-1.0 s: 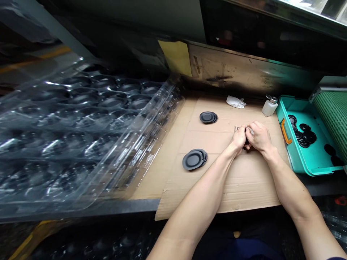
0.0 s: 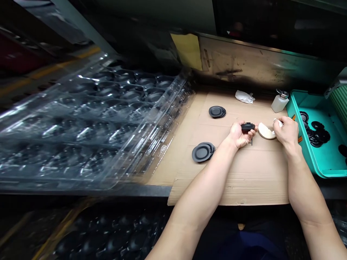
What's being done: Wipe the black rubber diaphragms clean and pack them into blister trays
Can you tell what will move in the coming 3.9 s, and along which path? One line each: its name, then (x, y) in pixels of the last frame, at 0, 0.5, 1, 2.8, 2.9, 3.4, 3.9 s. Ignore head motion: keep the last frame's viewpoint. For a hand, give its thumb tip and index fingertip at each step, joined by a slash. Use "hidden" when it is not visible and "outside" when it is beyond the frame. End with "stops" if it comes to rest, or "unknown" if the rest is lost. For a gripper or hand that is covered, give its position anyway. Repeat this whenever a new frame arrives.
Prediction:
black rubber diaphragm: (248, 127) (248, 125) (251, 119) hidden (202, 153) hidden hidden
stack of black rubber diaphragms: (203, 152) (203, 152) (203, 152) (203, 152) (203, 152) (219, 169) (233, 210)
small white wiping cloth: (278, 124) (280, 128) hidden (275, 136) (275, 136) hidden hidden
cream half-round sponge: (266, 131) (266, 131) (264, 130) (253, 134) (253, 134) hidden hidden
left hand: (246, 123)/(256, 123) (243, 116)/(256, 120) (264, 123)/(244, 97) unknown
right hand: (276, 121)/(275, 122) (280, 126)/(278, 127) (260, 133)/(262, 126) (299, 234)/(294, 231) (324, 227)/(321, 222) unknown

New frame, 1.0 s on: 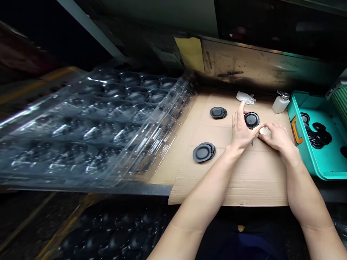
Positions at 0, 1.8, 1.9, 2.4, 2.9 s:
black rubber diaphragm: (251, 120) hidden (203, 153) hidden hidden
stack of black rubber diaphragms: (204, 152) (204, 152) (204, 152) (218, 169) (233, 211)
cream half-round sponge: (264, 131) (254, 135) (254, 135) hidden hidden
right hand: (260, 134)/(263, 128) (300, 238)/(295, 235) (325, 231)/(323, 227) unknown

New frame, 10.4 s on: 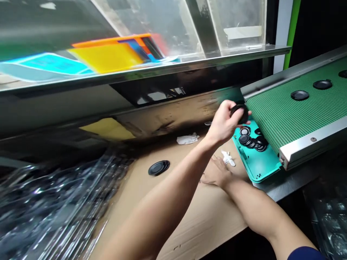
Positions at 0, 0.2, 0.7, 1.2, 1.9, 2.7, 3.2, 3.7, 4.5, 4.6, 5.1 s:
cream half-round sponge: hidden (198, 167) (185, 155) (193, 153) (189, 164) (192, 156) (198, 151) (191, 167) (199, 160) (190, 163) (192, 161)
black rubber diaphragm: (240, 113) (186, 151) (182, 161) (188, 162) (193, 156) (188, 159) (190, 160) (188, 161) (190, 162) (186, 166) (188, 166)
left hand: (241, 108)/(235, 109) (182, 140)/(189, 139) (178, 157)/(187, 151) (183, 157)/(190, 153) (184, 155)/(193, 150) (184, 156)/(192, 149) (182, 156)/(190, 152) (182, 157)/(190, 152) (183, 158)/(191, 154) (183, 158)/(191, 154) (185, 157)/(194, 153)
right hand: (196, 173)/(199, 165) (198, 170)/(200, 164) (183, 164)/(183, 154) (189, 164)/(190, 155) (187, 167)/(189, 157) (189, 163)/(192, 154) (193, 157)/(199, 144) (189, 166)/(191, 163) (193, 161)/(194, 159) (191, 160)/(193, 153) (191, 159)/(197, 152)

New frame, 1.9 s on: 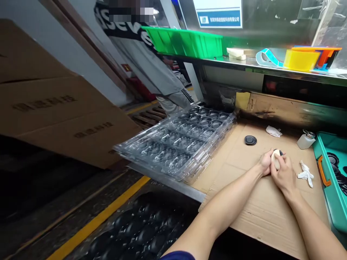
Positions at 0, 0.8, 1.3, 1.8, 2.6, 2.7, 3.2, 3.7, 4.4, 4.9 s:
small white wiping cloth: (306, 174) (306, 174) (306, 174) (306, 174) (306, 174) (306, 174) (306, 174) (306, 174) (306, 174) (286, 159)
cream half-round sponge: (276, 158) (282, 154) (288, 154) (277, 162) (284, 161) (275, 157) (276, 156) (274, 160) (279, 163) (281, 166)
black rubber diaphragm: (280, 154) (276, 154) (276, 155) (276, 155) (277, 157) (272, 158) (273, 159) (269, 148) (278, 156) (272, 160)
left hand: (273, 148)/(283, 150) (274, 149)/(283, 148) (272, 148)/(281, 150) (273, 149)/(281, 150) (273, 150)/(281, 152) (273, 150)/(282, 152) (274, 151)/(283, 152) (276, 148)/(268, 141) (287, 157)/(278, 141) (271, 150)/(279, 157)
right hand: (275, 159)/(277, 152) (278, 158)/(281, 152) (284, 156)/(291, 148) (279, 160)/(278, 159) (282, 159)/(280, 157) (280, 156)/(280, 151) (279, 155)/(282, 152) (277, 160)/(278, 157) (280, 160)/(279, 158) (287, 157)/(284, 157)

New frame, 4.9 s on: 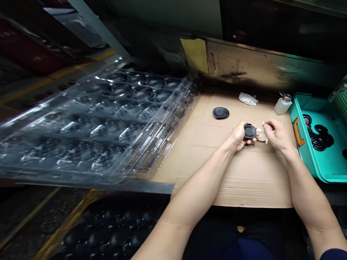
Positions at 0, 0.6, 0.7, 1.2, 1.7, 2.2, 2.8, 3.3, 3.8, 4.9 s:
small white wiping cloth: (265, 128) (256, 130) (257, 129) (257, 129) (258, 129) (258, 129) (259, 130) (271, 128) (276, 128) hidden
black rubber diaphragm: (249, 131) (252, 137) (252, 137) (253, 137) (249, 137) (253, 138) (250, 134) (250, 130) (230, 139) (215, 142)
left hand: (248, 120)/(257, 127) (254, 123)/(256, 136) (254, 123)/(256, 137) (253, 121)/(258, 137) (252, 124)/(254, 137) (254, 123)/(257, 139) (249, 125)/(256, 131) (248, 124)/(258, 127) (237, 139)/(236, 138) outside
right hand: (266, 126)/(263, 127) (256, 131)/(255, 132) (255, 130)/(254, 132) (257, 131)/(255, 132) (254, 132)/(254, 134) (255, 132)/(255, 134) (258, 129)/(257, 129) (268, 125)/(266, 125) (276, 124)/(273, 125) unknown

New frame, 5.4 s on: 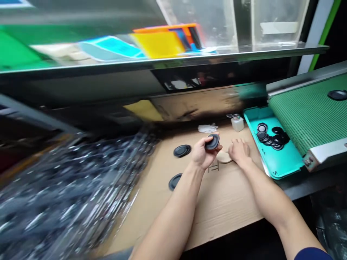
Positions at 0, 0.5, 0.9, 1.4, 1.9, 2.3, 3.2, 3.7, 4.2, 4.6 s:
cream half-round sponge: (224, 157) (219, 148) (213, 143) (215, 143) (216, 143) (212, 151) (216, 152) (216, 143) (221, 142) (214, 151)
black rubber diaphragm: (212, 142) (190, 154) (199, 153) (199, 153) (201, 153) (200, 159) (202, 156) (205, 155) (205, 155) (202, 157)
left hand: (214, 138)/(218, 135) (192, 146)/(199, 144) (201, 146)/(209, 141) (203, 146)/(209, 143) (203, 147)/(210, 143) (203, 147)/(211, 145) (204, 146)/(211, 145) (207, 146)/(213, 145) (205, 148)/(212, 145) (204, 147)/(213, 142)
right hand: (232, 145)/(232, 143) (214, 155)/(214, 148) (205, 156)/(206, 148) (208, 155)/(208, 147) (209, 154)/(210, 147) (208, 156)/(207, 149) (211, 153)/(212, 153) (210, 149)/(215, 141) (214, 148)/(219, 140) (212, 153)/(214, 142)

